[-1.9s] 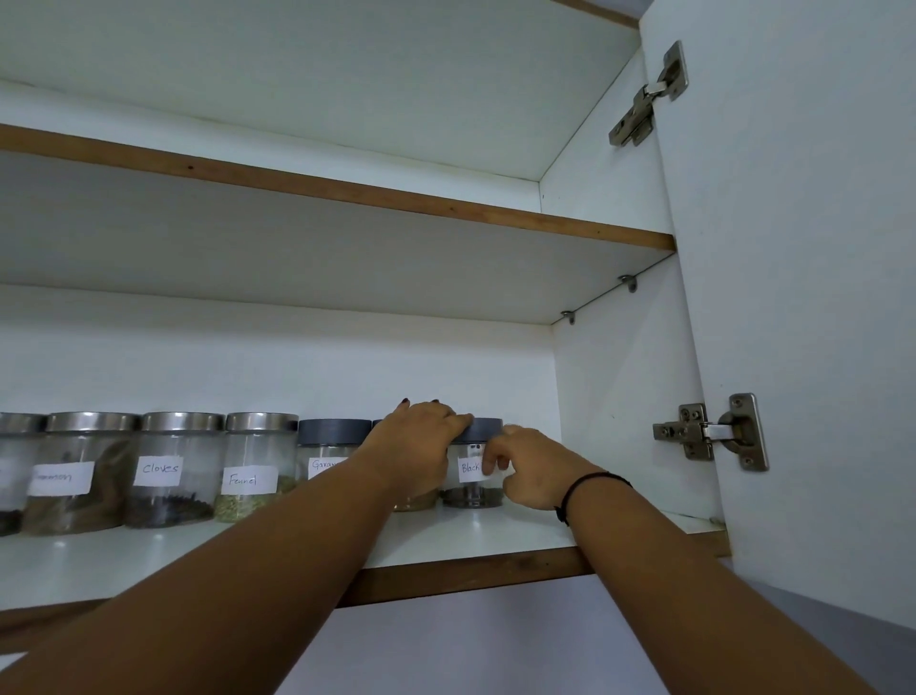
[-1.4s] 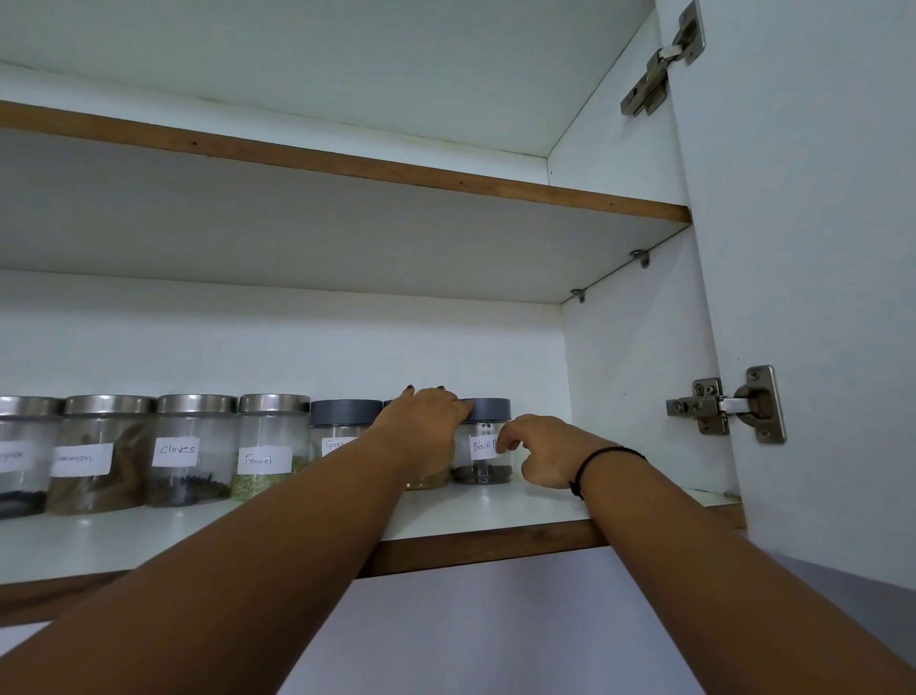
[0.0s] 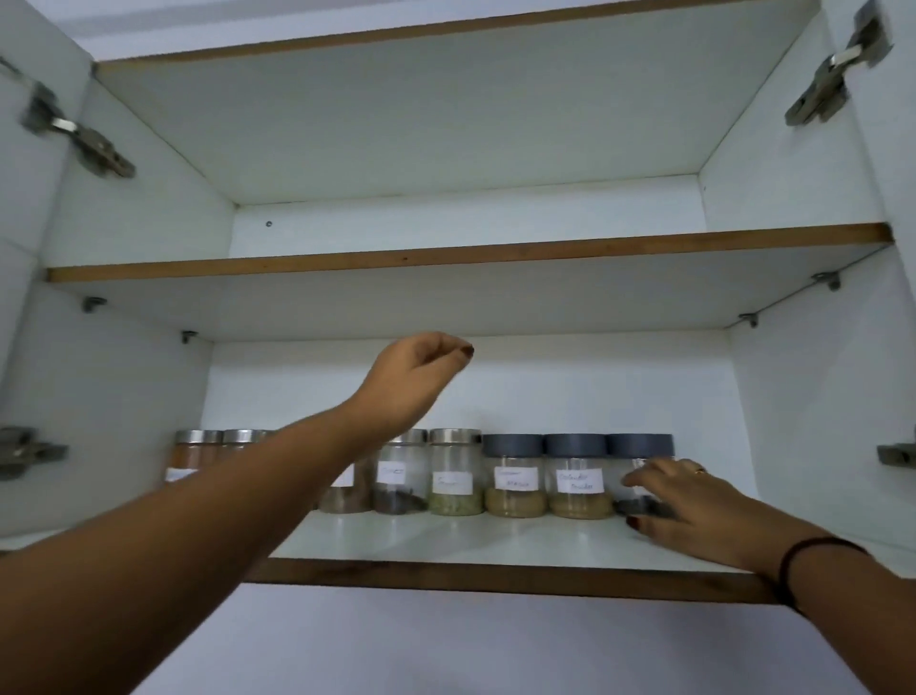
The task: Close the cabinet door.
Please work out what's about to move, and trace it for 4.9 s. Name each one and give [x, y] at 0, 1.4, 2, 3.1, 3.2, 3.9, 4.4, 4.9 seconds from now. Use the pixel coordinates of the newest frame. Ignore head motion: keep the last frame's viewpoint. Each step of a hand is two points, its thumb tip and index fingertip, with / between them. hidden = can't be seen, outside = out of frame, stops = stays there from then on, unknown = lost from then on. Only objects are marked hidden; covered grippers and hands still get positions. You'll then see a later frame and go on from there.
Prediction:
wood-grain cabinet door with white inside: [29, 201] [29, 201] hidden hidden hidden hidden hidden outside

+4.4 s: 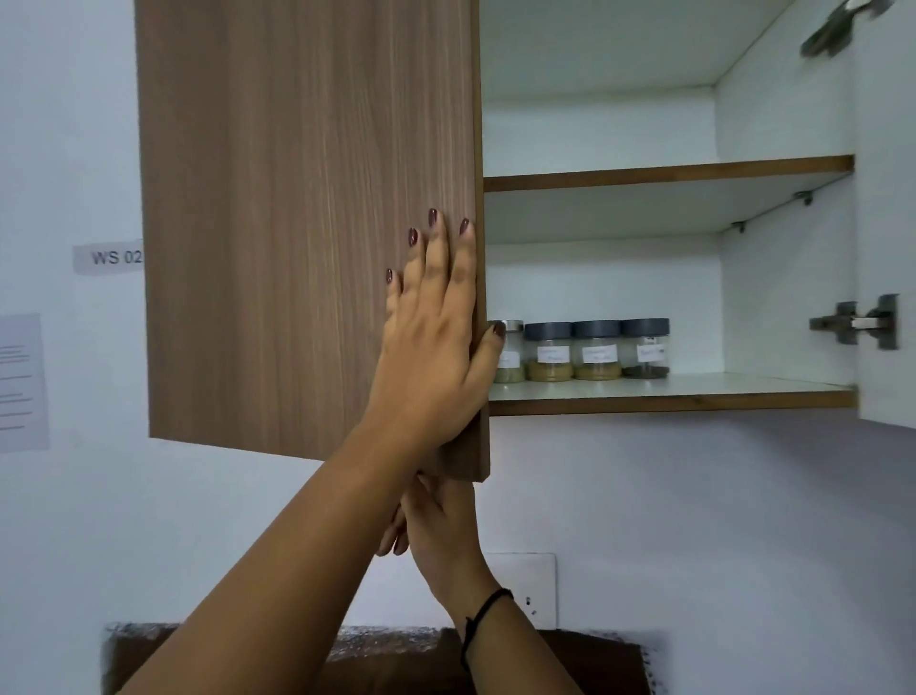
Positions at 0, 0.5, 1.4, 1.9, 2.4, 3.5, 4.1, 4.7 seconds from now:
wood-grain cabinet door with white inside: [301, 193] [289, 224] [291, 242] [317, 265] [343, 268] [430, 233] stops
wood-grain cabinet door with white inside and small white mark: [887, 201] [887, 201] [887, 201] [887, 201] [887, 201] [887, 201] [887, 201] outside
left hand: [496, 320]/[460, 220] [508, 334]/[482, 255] [515, 333]/[491, 269] [509, 333]/[490, 275] [510, 336]/[492, 278] outside outside outside
right hand: [393, 463]/[384, 503] [434, 456]/[419, 486] [441, 465]/[427, 471] unknown

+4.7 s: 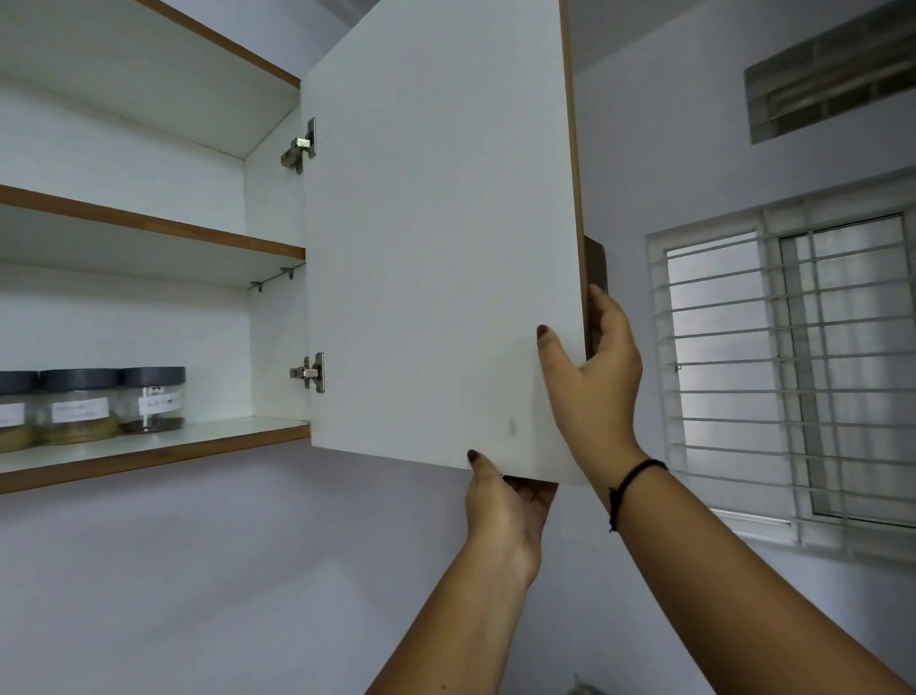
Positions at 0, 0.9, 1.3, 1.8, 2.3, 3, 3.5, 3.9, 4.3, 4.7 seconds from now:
wood-grain cabinet door with white inside and small white mark: [437, 229] [371, 300] [318, 306] [202, 288] [99, 288] [72, 259] [93, 269] [95, 278] [97, 307] [45, 334]
left hand: [478, 446]/[520, 439] [383, 468]/[434, 456] [335, 496]/[376, 485] [65, 380]/[157, 381] outside outside outside outside outside outside
right hand: [546, 327]/[582, 287] [426, 362]/[463, 289] [310, 466]/[365, 317] [99, 562]/[205, 374] outside/[3, 478] outside outside outside outside outside

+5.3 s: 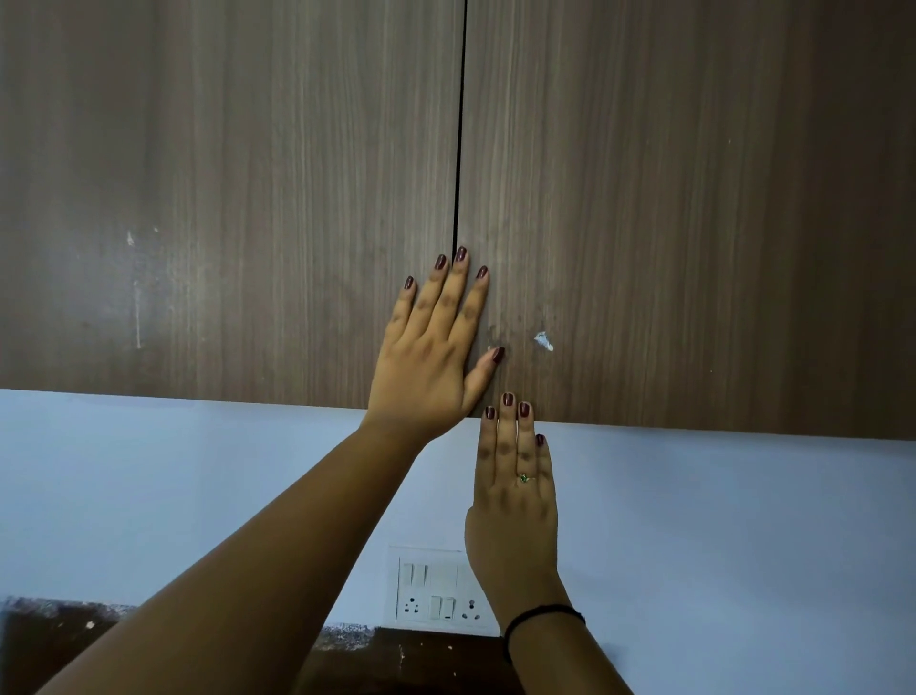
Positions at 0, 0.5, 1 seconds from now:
right hand: [495, 484]/[501, 414] [485, 487]/[497, 419] [489, 515]/[498, 412]

